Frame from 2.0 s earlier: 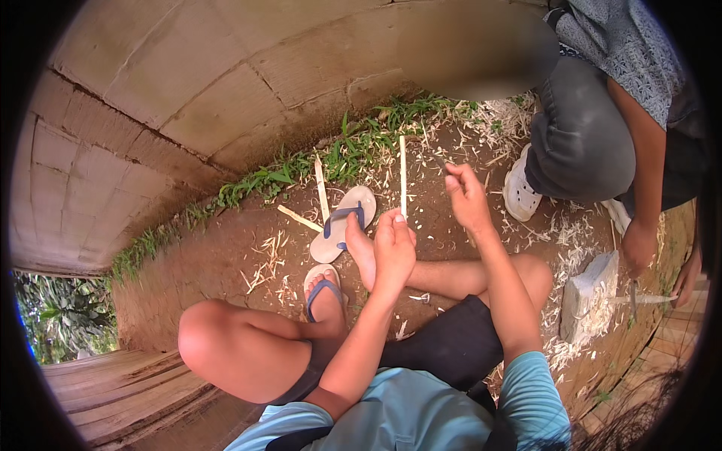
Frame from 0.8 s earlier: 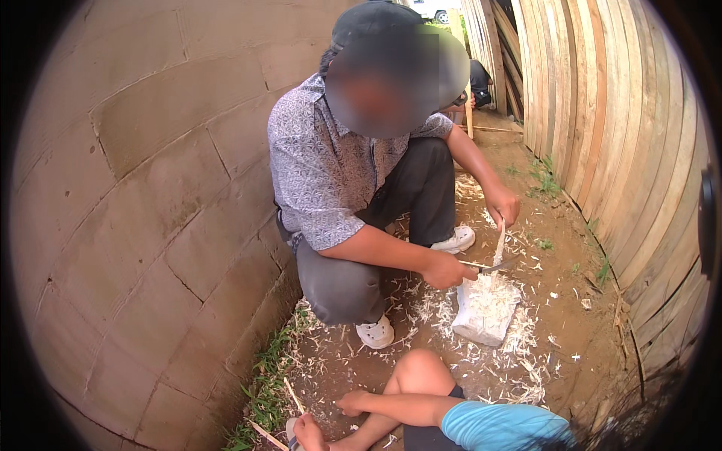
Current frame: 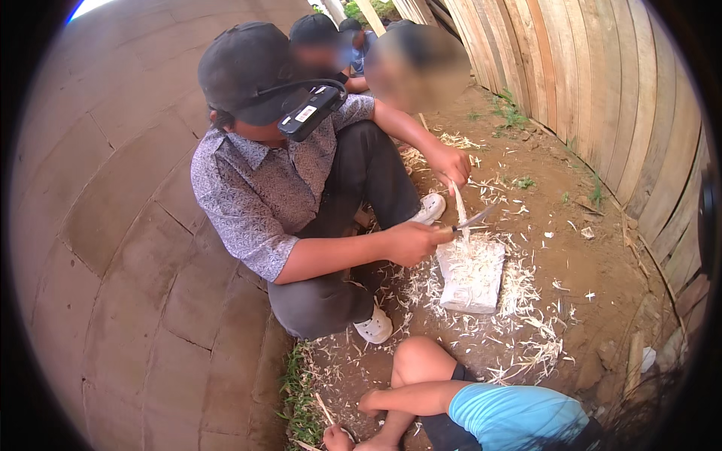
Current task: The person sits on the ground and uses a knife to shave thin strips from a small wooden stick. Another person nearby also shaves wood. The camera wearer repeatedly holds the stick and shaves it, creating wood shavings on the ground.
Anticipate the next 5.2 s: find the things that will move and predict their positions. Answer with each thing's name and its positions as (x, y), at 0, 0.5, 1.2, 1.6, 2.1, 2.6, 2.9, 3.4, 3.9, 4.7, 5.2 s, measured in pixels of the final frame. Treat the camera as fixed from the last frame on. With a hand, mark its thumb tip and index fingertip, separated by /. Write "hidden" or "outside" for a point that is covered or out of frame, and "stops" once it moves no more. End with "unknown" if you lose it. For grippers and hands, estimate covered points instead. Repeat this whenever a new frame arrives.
thin pale wooden stick: (327, 414) (325, 418) (326, 415) (334, 405) (326, 419) (315, 425) (324, 422) (342, 408) (337, 410) (328, 418) (332, 401)
small knife with dark blade: hidden hidden hidden hidden hidden (327, 413) (331, 420) (322, 395) (329, 393) (340, 417) (338, 418)
left hand: (341, 423)/(345, 428) (342, 424)/(345, 429) (336, 427)/(336, 430) (343, 417)/(344, 420) (335, 427)/(338, 429) (329, 433)/(329, 429) (332, 428)/(338, 423) (349, 418)/(357, 413) (349, 421)/(356, 416) (339, 423)/(348, 420) (341, 411)/(348, 406)
right hand: (378, 412)/(376, 410) (379, 410)/(377, 410) (385, 414)/(378, 411) (397, 404)/(393, 401) (382, 408)/(376, 406) (340, 412)/(326, 411) (340, 418)/(326, 417) (331, 396)/(325, 395) (337, 391)/(331, 390) (346, 413)/(340, 413) (340, 390)/(338, 387)

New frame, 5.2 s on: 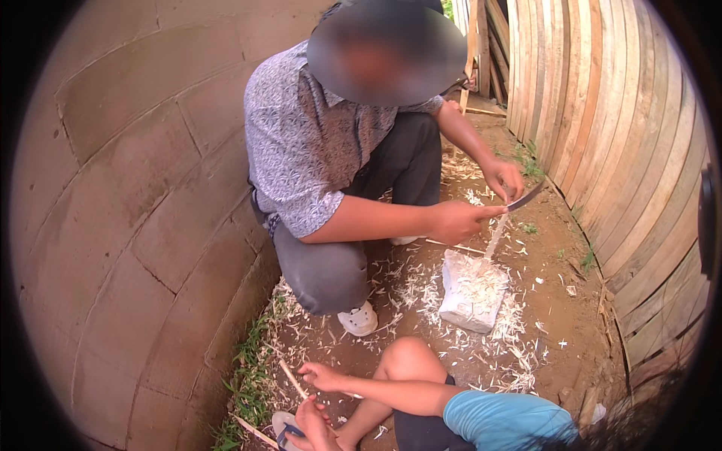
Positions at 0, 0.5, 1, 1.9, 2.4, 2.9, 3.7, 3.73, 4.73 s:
thin pale wooden stick: (298, 387) (282, 403) (297, 404) (279, 401) (287, 400) (304, 397) (279, 400) (279, 400) (301, 401)
small knife with dark blade: (300, 407) (297, 407) (294, 406) (288, 404) (293, 403) (291, 371) (295, 409) (295, 408) (292, 390)
left hand: (307, 399)/(315, 396) (289, 413)/(295, 411) (311, 413)/(320, 410) (290, 413)/(296, 412) (300, 411)/(305, 408) (315, 409)/(319, 403) (294, 415)/(308, 419) (293, 415)/(307, 419) (317, 413)/(325, 407)
right hand: (304, 376)/(302, 372) (301, 407)/(293, 403) (305, 381)/(301, 378) (293, 408)/(284, 403) (302, 402)/(296, 399) (303, 375)/(299, 371) (306, 404)/(299, 403) (306, 404)/(298, 403) (299, 387)/(294, 385)

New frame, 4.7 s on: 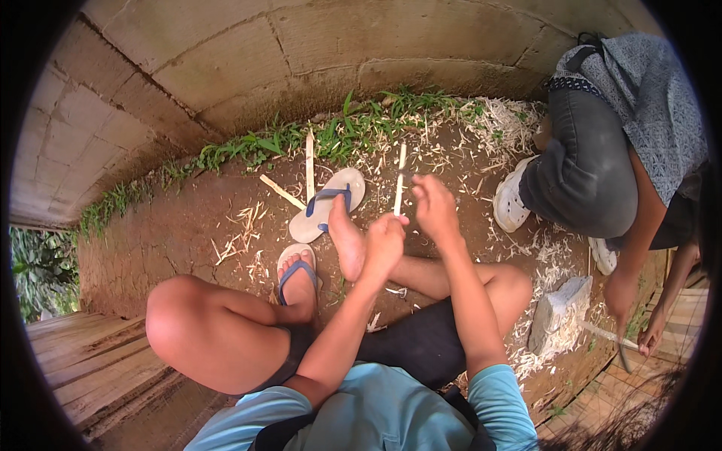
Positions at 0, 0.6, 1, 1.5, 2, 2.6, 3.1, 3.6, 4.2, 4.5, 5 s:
thin pale wooden stick: (398, 194) (387, 182) (403, 188) (394, 194) (386, 182) (399, 179) (387, 170) (414, 187) (393, 175) (394, 182) (404, 187)
small knife with dark blade: (410, 179) (392, 201) (443, 183) (404, 187) (400, 206) (410, 187) (398, 200) (423, 179) (398, 204) (390, 202) (398, 197)
left hand: (395, 221)/(406, 224) (384, 204)/(387, 205) (404, 212)/(406, 211) (401, 219)/(399, 219) (381, 197)/(388, 192) (392, 205)/(405, 204) (377, 192)/(388, 189) (402, 215)/(409, 211) (381, 207)/(390, 200) (382, 207)/(393, 207) (391, 210)/(402, 213)
right hand: (420, 186)/(418, 179) (405, 208)/(402, 199) (439, 186)/(437, 179) (420, 192)/(419, 184) (409, 214)/(406, 206) (429, 192)/(428, 184) (410, 210)/(408, 197) (431, 191)/(429, 183) (413, 212)/(408, 202) (408, 209)/(403, 199) (411, 205)/(408, 196)

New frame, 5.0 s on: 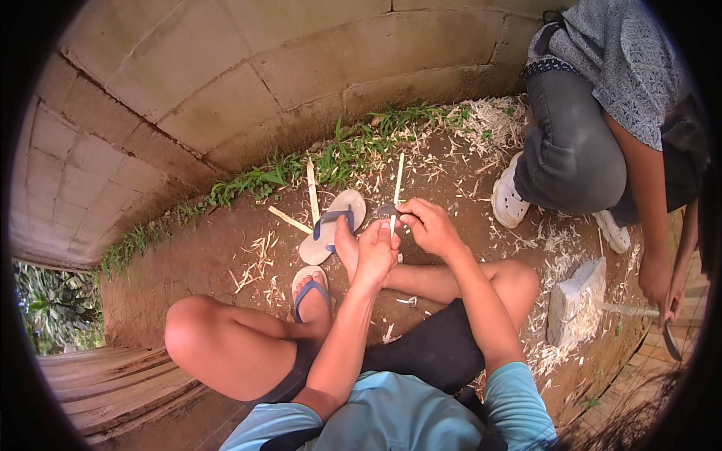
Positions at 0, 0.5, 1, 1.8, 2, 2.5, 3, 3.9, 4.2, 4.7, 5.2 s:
thin pale wooden stick: (396, 200) (388, 198) (387, 190) (379, 193) (390, 192) (379, 193) (448, 207) (416, 200) (391, 193) (390, 208) (387, 194)
small knife with dark blade: (391, 210) (443, 176) (398, 212) (404, 210) (404, 208) (393, 221) (433, 170) (451, 167) (397, 212) (406, 196) (392, 214)
left hand: (387, 223)/(398, 224) (382, 222)/(395, 222) (382, 219)/(394, 219) (373, 214)/(386, 217) (384, 215)/(396, 219) (379, 221)/(382, 214) (432, 239)/(439, 247) (405, 231)/(415, 232) (384, 221)/(391, 221) (392, 234)/(392, 230) (383, 221)/(390, 222)
right hand: (405, 215)/(401, 208) (439, 182)/(440, 175) (411, 218)/(406, 209) (411, 220)/(408, 211) (411, 219)/(407, 210) (406, 227)/(401, 218) (439, 176)/(439, 168) (452, 174)/(451, 166) (409, 219)/(407, 209) (423, 200)/(422, 193) (403, 222)/(401, 214)

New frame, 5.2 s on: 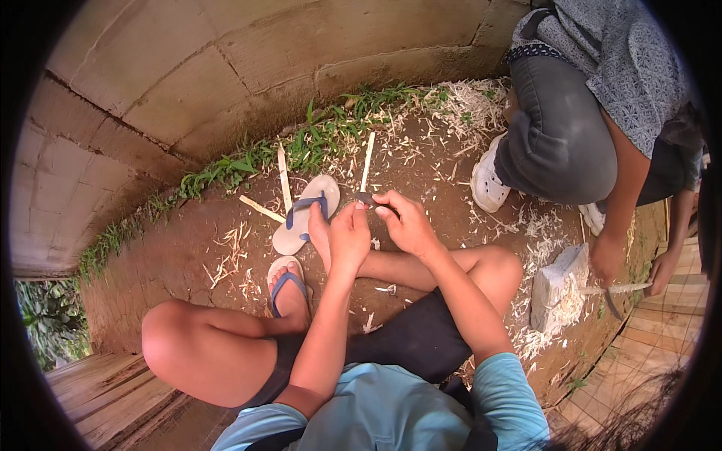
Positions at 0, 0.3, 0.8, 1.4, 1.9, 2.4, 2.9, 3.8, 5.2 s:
thin pale wooden stick: (364, 178) (379, 202) (367, 177) (387, 193) (347, 187) (345, 185) (353, 186) (356, 188) (354, 217)
small knife with dark blade: (370, 200) (397, 164) (369, 204) (425, 160) hidden hidden hidden hidden hidden
left hand: (360, 207)/(368, 207) (374, 225)/(378, 220) (361, 210)/(371, 215) (374, 227)/(383, 232) (348, 200)/(355, 203) (343, 199)/(350, 202) (351, 201)/(357, 205) (355, 205)/(358, 208) (356, 224)/(359, 231)
right hand: (382, 208)/(380, 199) (405, 175)/(404, 168) (386, 211)/(381, 201) (430, 167)/(433, 161) (375, 237)/(379, 226) (375, 242)/(378, 232) stops

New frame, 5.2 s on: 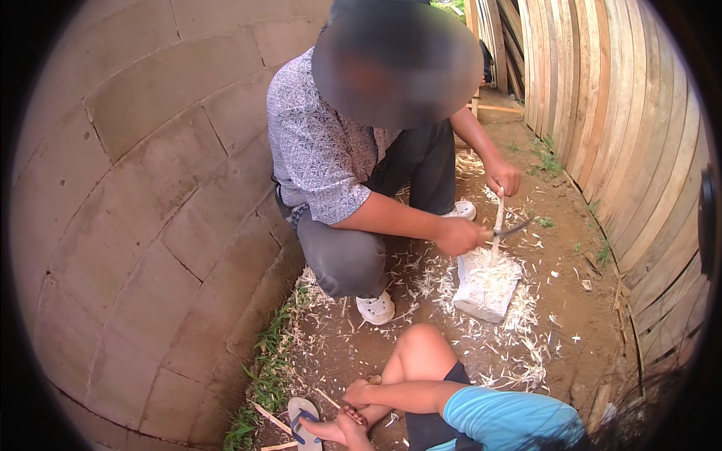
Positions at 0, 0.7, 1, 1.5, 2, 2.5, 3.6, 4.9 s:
thin pale wooden stick: (335, 405) (339, 403) (339, 403) (339, 402) (340, 402) (339, 402) hidden (311, 392)
right hand: (359, 404)/(357, 401) (360, 403)/(357, 401) (359, 403)/(358, 401) (359, 404)/(356, 401) (361, 404)/(358, 401) (357, 404)/(357, 401) (365, 387)/(361, 379) (359, 392)/(356, 387)

